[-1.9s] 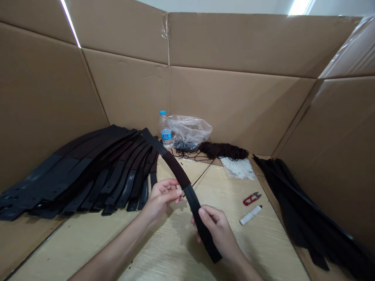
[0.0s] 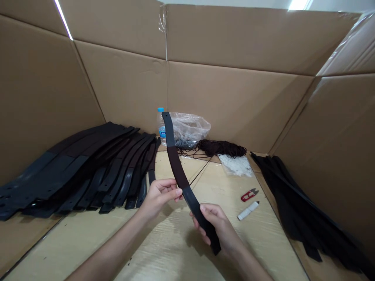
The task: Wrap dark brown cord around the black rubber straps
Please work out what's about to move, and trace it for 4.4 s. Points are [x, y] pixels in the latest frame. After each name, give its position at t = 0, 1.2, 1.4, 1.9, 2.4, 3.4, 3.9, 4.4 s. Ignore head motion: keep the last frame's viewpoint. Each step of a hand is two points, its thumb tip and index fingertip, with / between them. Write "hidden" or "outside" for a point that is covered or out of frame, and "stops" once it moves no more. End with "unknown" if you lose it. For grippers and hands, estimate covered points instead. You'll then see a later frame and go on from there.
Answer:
curved black rubber strap with cord wrapping: [182, 180] [177, 179] [179, 178] [183, 179] [183, 183] [181, 183] [181, 183] [176, 188]
left hand: [185, 191]/[184, 193] [188, 192]/[184, 190] [187, 192]/[182, 188] [186, 192]/[181, 187] [187, 195]/[185, 192] [189, 196]/[184, 194] [185, 198]/[182, 195] [184, 209]/[182, 194]
right hand: [200, 204]/[191, 217] [197, 211]/[191, 204] [197, 208]/[192, 212] [196, 205]/[192, 220] [199, 206]/[188, 218] [195, 205]/[192, 225] [196, 206]/[192, 226] [194, 214]/[181, 230]

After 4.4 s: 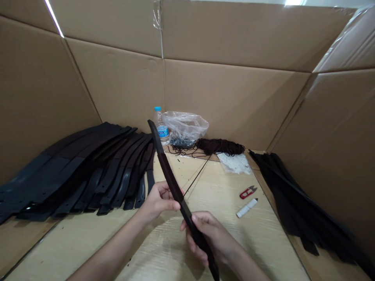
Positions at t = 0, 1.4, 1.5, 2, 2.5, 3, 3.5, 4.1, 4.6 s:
curved black rubber strap with cord wrapping: [175, 188] [179, 184] [177, 184] [173, 175] [182, 182] [180, 188] [173, 183] [181, 180] [180, 180]
left hand: [183, 208]/[181, 194] [181, 199]/[182, 192] [181, 201]/[182, 192] [186, 200]/[178, 193] [183, 201]/[181, 195] [184, 207]/[183, 196] [185, 196]/[178, 192] stops
right hand: [193, 213]/[180, 230] [196, 208]/[189, 222] [197, 211]/[189, 226] [187, 212]/[185, 207] [193, 206]/[187, 222] [197, 210]/[185, 221] [188, 213]/[181, 213] [194, 202]/[190, 219] [197, 204]/[187, 217]

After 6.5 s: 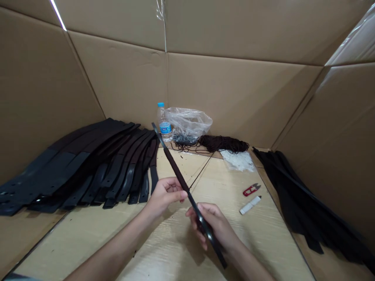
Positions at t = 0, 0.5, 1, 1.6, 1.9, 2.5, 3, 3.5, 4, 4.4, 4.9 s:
curved black rubber strap with cord wrapping: [182, 183] [182, 173] [182, 175] [169, 169] [181, 171] [180, 181] [176, 175] [181, 173] [183, 172] [182, 175] [174, 166]
left hand: [190, 194]/[184, 192] [188, 187]/[183, 186] [187, 193]/[186, 187] [191, 195]/[182, 188] [191, 195]/[184, 189] [189, 205]/[191, 183] [190, 191]/[182, 188] [187, 191]/[182, 190] [188, 192]/[185, 187] [190, 195]/[188, 190] [191, 192]/[180, 190]
right hand: [198, 203]/[187, 215] [198, 199]/[195, 209] [200, 202]/[194, 214] [193, 204]/[191, 207] [198, 199]/[196, 219] [197, 207]/[191, 229] [195, 203]/[193, 213] [200, 197]/[196, 218] [201, 196]/[195, 218] [201, 201]/[192, 217] [194, 204]/[190, 208]

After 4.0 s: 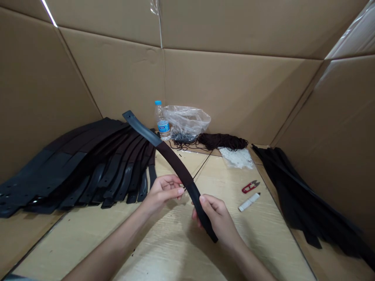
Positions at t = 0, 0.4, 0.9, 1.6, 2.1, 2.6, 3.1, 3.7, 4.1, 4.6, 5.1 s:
curved black rubber strap with cord wrapping: [181, 171] [179, 174] [171, 165] [183, 170] [185, 179] [176, 174] [179, 171] [179, 171] [172, 171] [170, 163] [181, 166]
right hand: [199, 195]/[193, 216] [199, 200]/[190, 215] [192, 203]/[189, 206] [200, 194]/[194, 212] [200, 198]/[189, 217] [191, 202]/[188, 211] [196, 197]/[194, 209] [197, 199]/[193, 210] [193, 203]/[189, 206] [203, 198]/[197, 200] [200, 193]/[196, 210]

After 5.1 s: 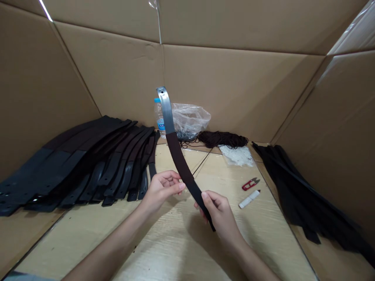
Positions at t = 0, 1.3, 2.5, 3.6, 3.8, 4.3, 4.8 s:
curved black rubber strap with cord wrapping: [182, 164] [182, 168] [185, 169] [183, 164] [184, 163] [185, 173] [178, 169]
left hand: [187, 185]/[181, 183] [188, 184]/[181, 183] [188, 187]/[183, 181] [188, 185]/[181, 180] [188, 185]/[182, 181] [190, 190]/[188, 189] [190, 188]/[181, 184]
right hand: [201, 191]/[196, 208] [196, 196]/[193, 210] [199, 192]/[193, 209] [193, 198]/[190, 202] [196, 194]/[193, 204] [199, 197]/[194, 208] [189, 203]/[188, 197]

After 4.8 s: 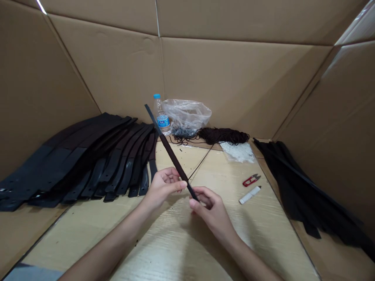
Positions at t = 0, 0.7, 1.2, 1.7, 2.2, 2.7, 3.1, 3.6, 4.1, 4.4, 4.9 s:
curved black rubber strap with cord wrapping: [178, 165] [184, 162] [183, 165] [176, 159] [188, 163] [189, 172] [187, 179] [185, 164] [181, 163] [177, 162] [142, 194]
dark brown cord: [200, 162] [201, 161] [202, 162] [200, 162] [202, 160] [202, 161] [201, 166] [205, 159] [209, 160] [212, 162] [217, 183]
left hand: [190, 184]/[181, 180] [188, 182]/[183, 178] [190, 187]/[188, 188] [190, 185]/[181, 181] [193, 185]/[184, 182] [192, 188]/[185, 186] [192, 193]/[189, 190] [199, 189]/[185, 192] [203, 195]/[193, 196] [199, 196]/[195, 199] [206, 215]/[193, 223]
right hand: [189, 199]/[188, 193] [196, 190]/[189, 204] [197, 195]/[185, 205] [188, 200]/[189, 193] [197, 190]/[193, 204] [197, 194]/[191, 205] [193, 201]/[181, 211] [196, 188]/[190, 199] [197, 189]/[196, 201] [199, 188]/[197, 201] [194, 214]/[189, 218]

